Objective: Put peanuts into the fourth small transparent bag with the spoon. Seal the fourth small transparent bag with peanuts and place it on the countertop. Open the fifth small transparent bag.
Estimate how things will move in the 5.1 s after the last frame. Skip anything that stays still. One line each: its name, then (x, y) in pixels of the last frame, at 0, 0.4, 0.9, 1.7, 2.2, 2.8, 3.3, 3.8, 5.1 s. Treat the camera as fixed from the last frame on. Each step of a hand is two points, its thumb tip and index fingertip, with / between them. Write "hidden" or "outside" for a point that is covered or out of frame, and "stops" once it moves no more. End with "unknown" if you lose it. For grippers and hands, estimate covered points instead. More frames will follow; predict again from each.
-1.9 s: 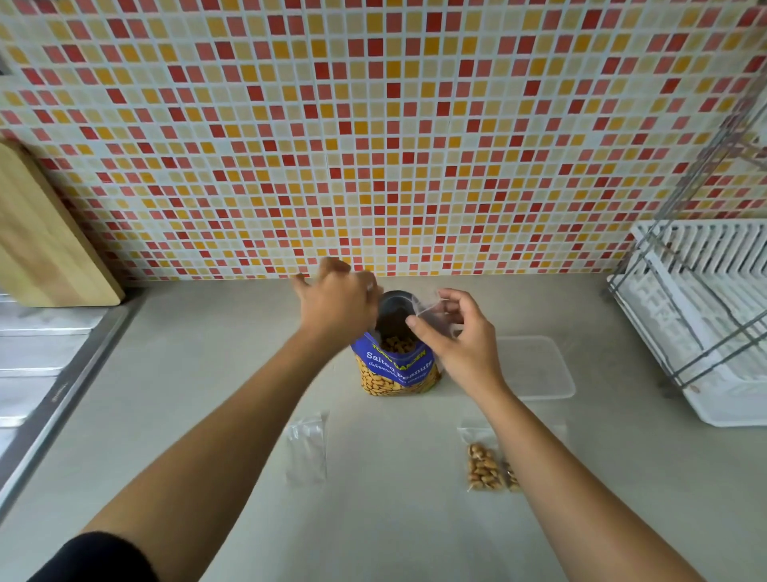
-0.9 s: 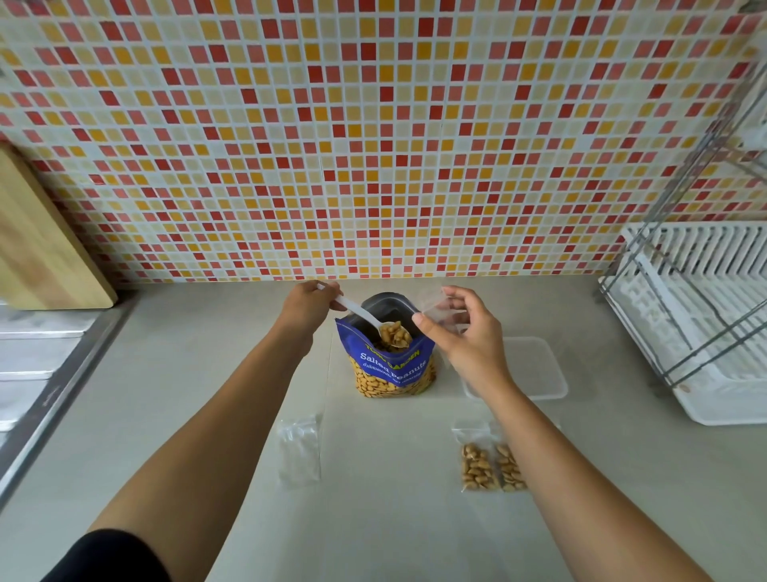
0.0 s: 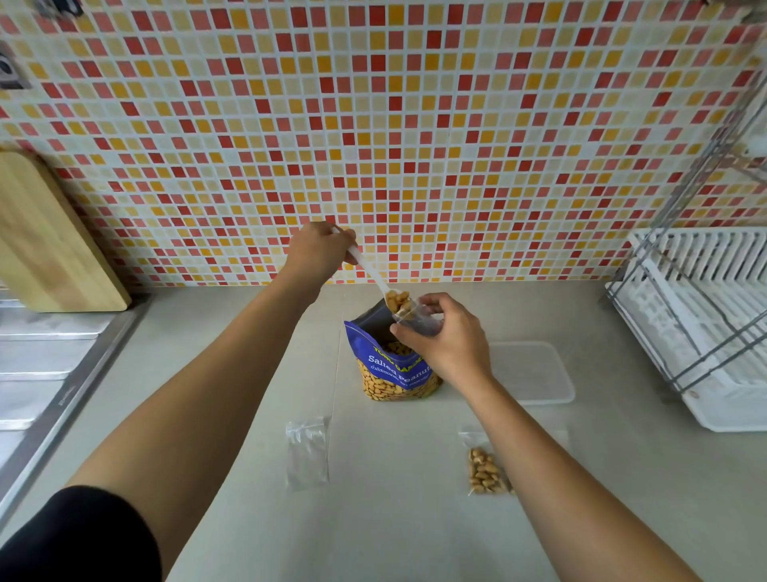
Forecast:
white plastic spoon: (373, 272) (381, 258) (379, 325) (359, 322) stops
small transparent zip bag: (421, 319) (415, 319) (432, 326) (450, 338) (443, 426) (450, 461) stops
small transparent zip bag: (307, 452) (307, 452) (307, 452) (307, 452) (307, 452) (307, 452) (309, 437) (335, 443) (346, 429)
left hand: (350, 227)/(356, 236) (373, 208)/(374, 225) (378, 300)/(368, 299) (438, 346)/(443, 340) (448, 436)/(449, 439) (410, 442)/(400, 445) (301, 439)/(305, 412) (319, 432)/(311, 429) (320, 425)/(329, 412)
right hand: (392, 324)/(418, 301) (387, 320)/(412, 299) (412, 304)/(449, 297) (455, 306)/(459, 310) (449, 404)/(460, 406) (448, 419)/(456, 405) (345, 480)/(360, 448) (329, 458)/(349, 437) (363, 430)/(374, 404)

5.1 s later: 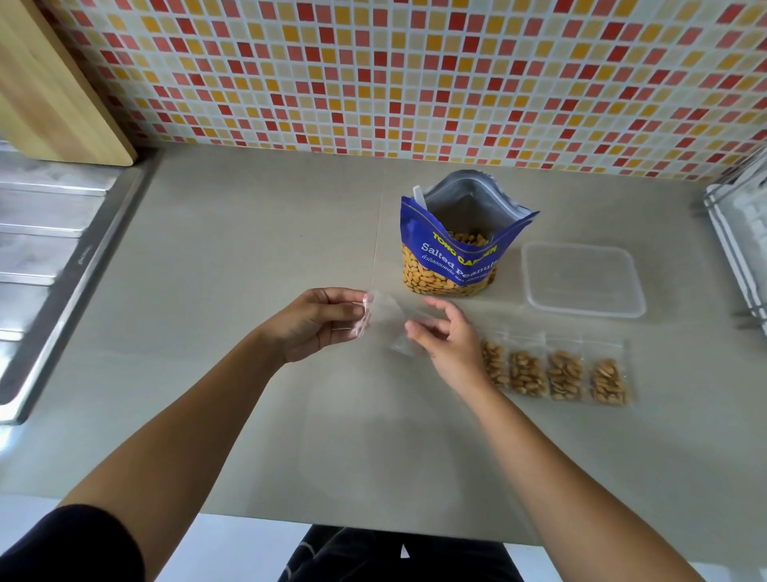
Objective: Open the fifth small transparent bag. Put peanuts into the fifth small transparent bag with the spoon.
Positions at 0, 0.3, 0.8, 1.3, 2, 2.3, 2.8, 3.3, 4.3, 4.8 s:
white plastic spoon: (421, 199) (421, 199) (421, 199) (421, 199) (421, 199) (435, 202) (455, 206) (448, 228) (462, 226) (451, 202)
small transparent zip bag: (392, 320) (413, 316) (453, 315) (523, 288) (540, 278) (557, 252) (553, 232) (552, 232) (558, 238) (567, 228)
left hand: (363, 314)/(374, 301) (380, 305)/(393, 295) (406, 292)/(411, 291) (449, 263)/(453, 258) (477, 246)/(486, 247) (426, 190)/(409, 183) (458, 193)/(449, 195) (439, 188)/(441, 202) (457, 188)/(456, 199) (428, 160)/(434, 170)
right hand: (408, 323)/(423, 297) (435, 316)/(449, 282) (489, 305)/(508, 278) (478, 315)/(517, 220) (477, 293)/(500, 232) (499, 262)/(525, 213) (501, 241)/(522, 205) (499, 244)/(519, 208) (503, 254)/(523, 210) (508, 246)/(533, 204)

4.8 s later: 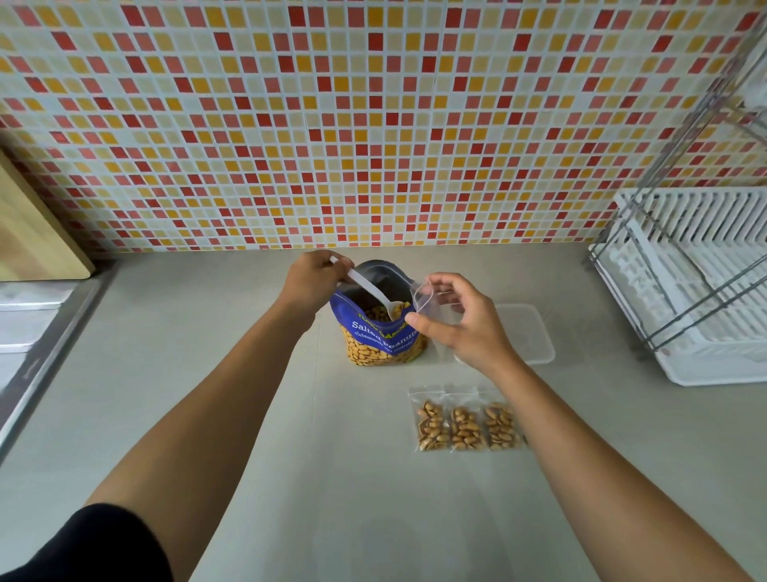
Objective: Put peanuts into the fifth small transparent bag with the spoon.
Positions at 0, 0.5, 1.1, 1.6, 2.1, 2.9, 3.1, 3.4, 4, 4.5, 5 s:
white plastic spoon: (368, 286) (338, 273) (342, 244) (334, 203) (377, 297) (363, 282) (347, 279) (335, 255) (355, 244) (357, 275) (349, 280)
small transparent zip bag: (434, 302) (425, 294) (397, 285) (404, 283) (427, 309) (437, 298) (438, 293) (424, 291) (407, 293) (419, 299) (427, 290)
left hand: (342, 255)/(350, 262) (304, 244)/(310, 247) (310, 204)/(317, 210) (294, 151)/(305, 160) (366, 275)/(365, 279) (335, 250)/(343, 258) (317, 250)/(323, 256) (295, 221)/(298, 224) (326, 195)/(337, 208) (333, 235)/(339, 243) (371, 294)/(370, 272)
right hand: (407, 318)/(425, 283) (399, 309)/(420, 268) (366, 300)/(392, 266) (380, 283)/(408, 259) (405, 300)/(426, 278) (411, 299)/(435, 273) (410, 299)/(434, 268) (397, 301)/(423, 267) (377, 299)/(403, 270) (391, 291)/(425, 268) (406, 260)/(440, 251)

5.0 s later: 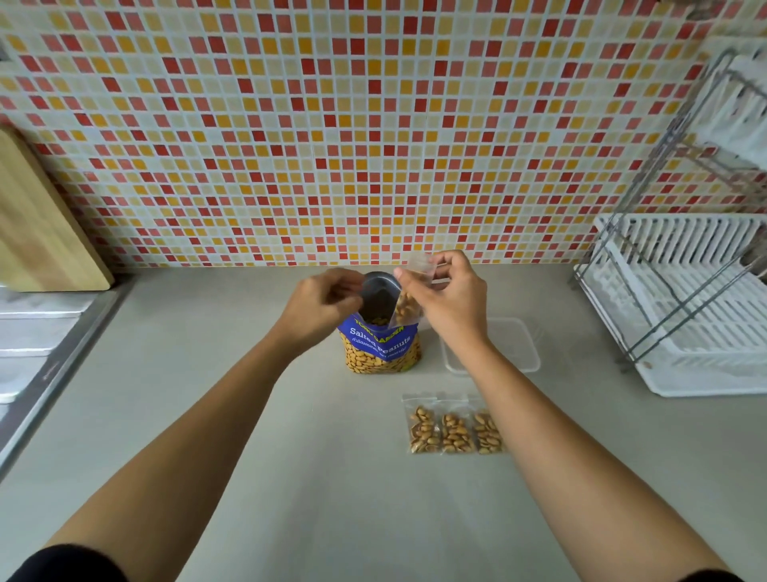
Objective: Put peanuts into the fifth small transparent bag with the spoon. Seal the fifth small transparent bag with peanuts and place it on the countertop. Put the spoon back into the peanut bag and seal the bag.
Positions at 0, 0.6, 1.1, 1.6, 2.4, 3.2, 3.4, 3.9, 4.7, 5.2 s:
white plastic spoon: (347, 290) (338, 295) (338, 295) (338, 295) (349, 301) (294, 279) (300, 338) (298, 372) (298, 368) (296, 380)
small transparent zip bag: (412, 292) (398, 312) (392, 416) (390, 431) stops
left hand: (365, 299)/(365, 280) (395, 325)/(400, 326) (390, 422)/(382, 428) (378, 418)/(365, 424) (329, 284)/(327, 288) (297, 331)/(304, 330) (304, 373)/(306, 376) (290, 404)/(287, 412) (285, 402)/(286, 409) (351, 312)/(348, 277)
right hand: (396, 267)/(426, 261) (413, 285)/(415, 284) (404, 391)/(407, 392) (401, 395)/(405, 385) (403, 288)/(403, 285) (414, 312)/(413, 295) (415, 309)/(414, 296) (416, 306)/(416, 292) (415, 311)/(415, 295) (414, 310)/(410, 297)

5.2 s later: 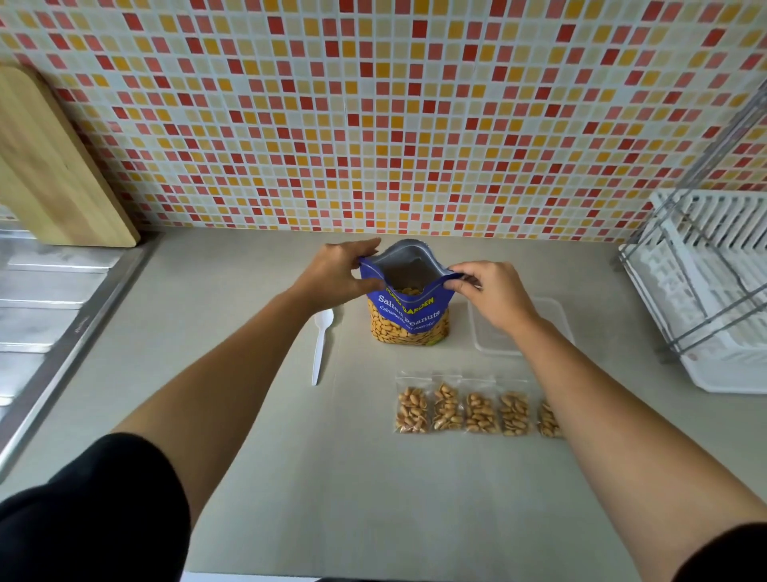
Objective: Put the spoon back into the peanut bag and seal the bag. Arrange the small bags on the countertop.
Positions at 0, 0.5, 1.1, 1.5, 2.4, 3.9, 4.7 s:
blue salted peanuts pouch: (409, 295) (404, 309) (405, 311) (406, 311) (402, 308) (395, 225) (394, 228)
left hand: (382, 282)/(380, 245) (364, 274)/(366, 266) (415, 278)/(418, 270) (443, 272)/(441, 270) (374, 268)/(369, 265) (369, 217)/(360, 212) (399, 373)/(394, 356)
right hand: (449, 284)/(444, 271) (456, 279)/(458, 275) (458, 282)/(457, 279) (456, 284)/(455, 279) (452, 282)/(456, 281) (417, 219)/(431, 213) (429, 373)/(430, 363)

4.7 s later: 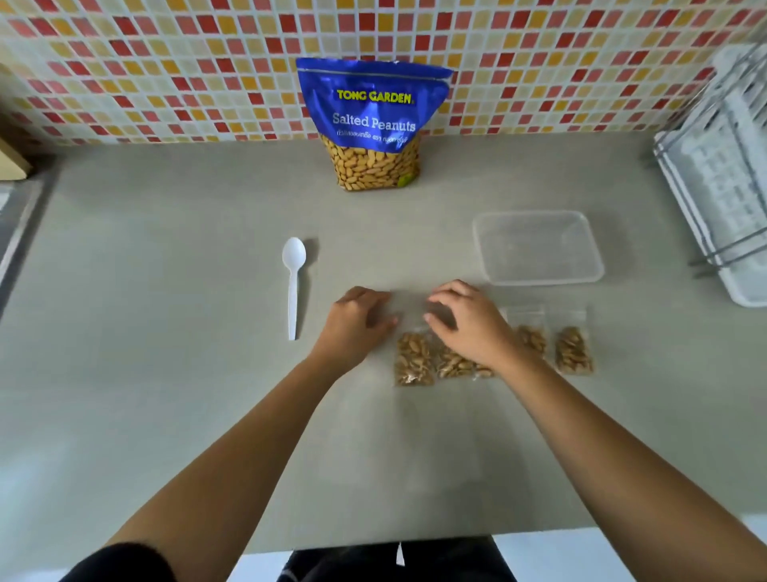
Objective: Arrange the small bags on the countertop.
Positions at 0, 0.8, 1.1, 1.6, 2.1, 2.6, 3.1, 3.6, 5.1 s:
small transparent zip bag: (453, 361) (453, 361) (453, 361) (453, 361) (453, 361) (453, 361) (453, 361) (453, 349) (426, 258)
small transparent zip bag: (413, 350) (406, 330) (398, 323) (396, 314) (362, 343) (338, 361) (333, 358) stops
left hand: (394, 320)/(386, 298) (385, 302)/(379, 307) (388, 296)/(388, 291) (372, 287)/(372, 288) (353, 348)/(342, 331) (328, 361)/(307, 350) (407, 324)/(406, 302) (434, 330)/(430, 314) (390, 210)/(383, 211)
right hand: (429, 316)/(429, 302) (420, 288)/(416, 295) (407, 286)/(405, 292) (421, 275)/(415, 280) (380, 303)/(376, 313) (357, 328)/(360, 328) (469, 316)/(464, 299) (467, 329)/(465, 313) (442, 203)/(439, 212)

